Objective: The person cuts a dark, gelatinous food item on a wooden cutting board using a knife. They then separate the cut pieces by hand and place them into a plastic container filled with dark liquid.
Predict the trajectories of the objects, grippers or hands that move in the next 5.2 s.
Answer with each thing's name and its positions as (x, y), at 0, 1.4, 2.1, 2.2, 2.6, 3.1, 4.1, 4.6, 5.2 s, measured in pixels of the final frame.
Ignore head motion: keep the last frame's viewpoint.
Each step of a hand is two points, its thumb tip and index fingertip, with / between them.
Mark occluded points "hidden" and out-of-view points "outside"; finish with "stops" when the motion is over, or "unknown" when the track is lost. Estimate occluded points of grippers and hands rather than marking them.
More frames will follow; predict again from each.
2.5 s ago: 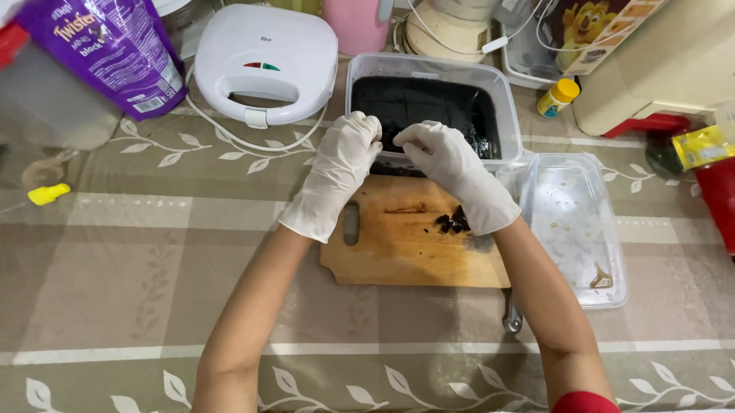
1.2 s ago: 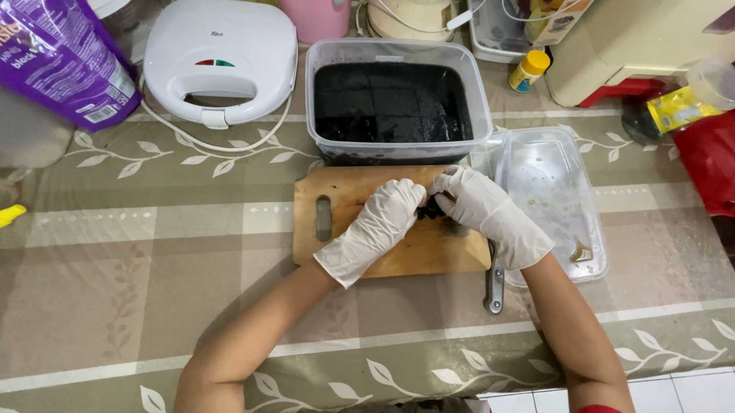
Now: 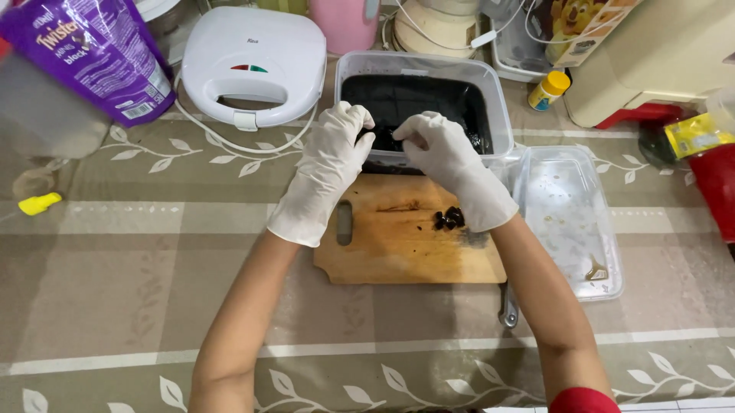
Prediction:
left hand: (371, 136)/(368, 127) (438, 222)/(435, 210) (394, 157)/(393, 146) (381, 146)/(377, 137) (378, 144)/(374, 135) (396, 167)/(390, 155) (443, 226)/(432, 222) (437, 208)/(427, 206) (375, 137)/(368, 133)
right hand: (409, 148)/(401, 140) (466, 227)/(467, 217) (469, 227)/(472, 218) (469, 227)/(471, 218) (442, 185)/(444, 178) (414, 150)/(402, 142) (458, 230)/(460, 218) (463, 229)/(462, 219) (446, 186)/(448, 174)

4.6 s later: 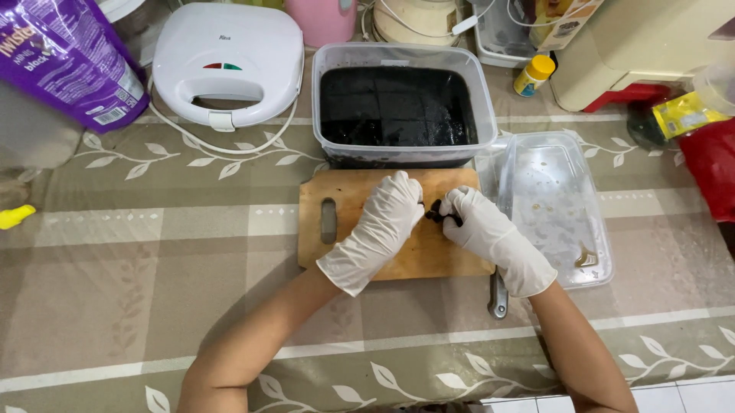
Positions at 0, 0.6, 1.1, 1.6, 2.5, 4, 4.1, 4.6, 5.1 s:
left hand: (421, 202)/(412, 201) (353, 133)/(345, 130) (356, 144)/(344, 138) (418, 200)/(410, 187) (425, 218)/(417, 209) (342, 141)/(334, 132) (345, 144)/(337, 137) (421, 209)/(412, 191) (432, 220)/(421, 206)
right hand: (448, 223)/(447, 213) (426, 180)/(429, 168) (368, 147)/(366, 139) (438, 209)/(443, 201) (442, 228)/(442, 217) (369, 143)/(363, 134) (371, 142)/(362, 134) (443, 205)/(445, 198) (448, 209)/(442, 201)

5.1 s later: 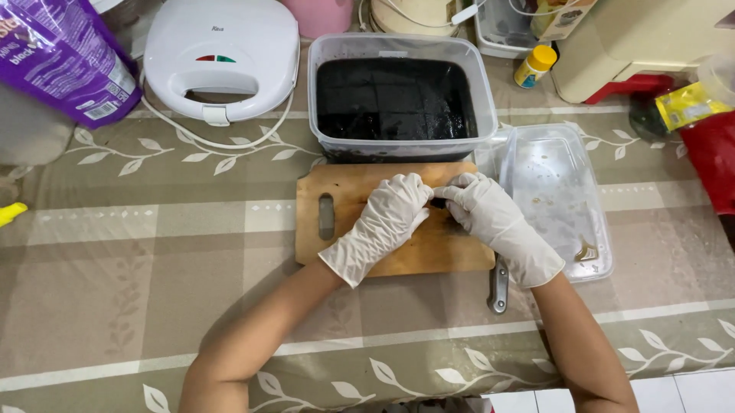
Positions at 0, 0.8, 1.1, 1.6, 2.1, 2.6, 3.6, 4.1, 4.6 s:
chopped black jelly pieces: (439, 203) (445, 206) (455, 211) (456, 209) (384, 132) hidden hidden hidden hidden
left hand: (431, 215)/(420, 201) (434, 213)/(427, 200) (428, 208)/(422, 194) (351, 136)/(342, 131) (343, 135)/(331, 135) (390, 186)/(379, 180) (444, 210)/(439, 199) (435, 212)/(440, 193) (360, 137)/(353, 124)
right hand: (447, 204)/(441, 196) (448, 212)/(453, 202) (451, 219)/(459, 208) (448, 217)/(455, 206) (379, 145)/(383, 130) (421, 160)/(415, 153) (450, 219)/(458, 210) (450, 219)/(454, 207) (391, 125)/(392, 118)

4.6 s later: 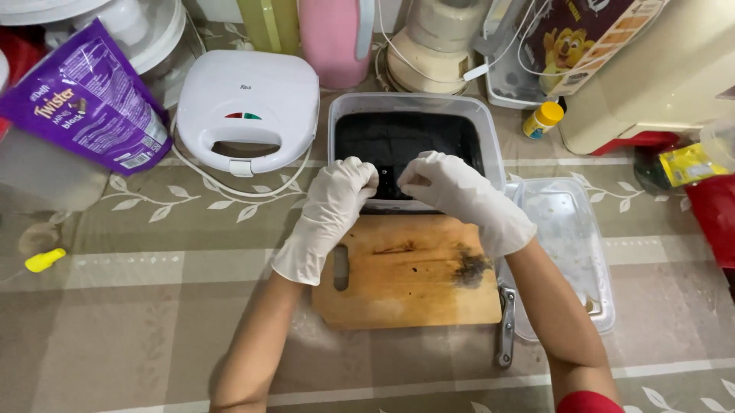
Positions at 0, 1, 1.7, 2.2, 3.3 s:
left hand: (376, 195)/(370, 184) (355, 174)/(354, 168) (334, 162)/(333, 156) (336, 165)/(334, 160) (337, 169)/(336, 164)
right hand: (406, 192)/(407, 184) (345, 200)/(346, 181) (365, 142)/(355, 146) (365, 139)/(351, 146) (377, 180)/(369, 168)

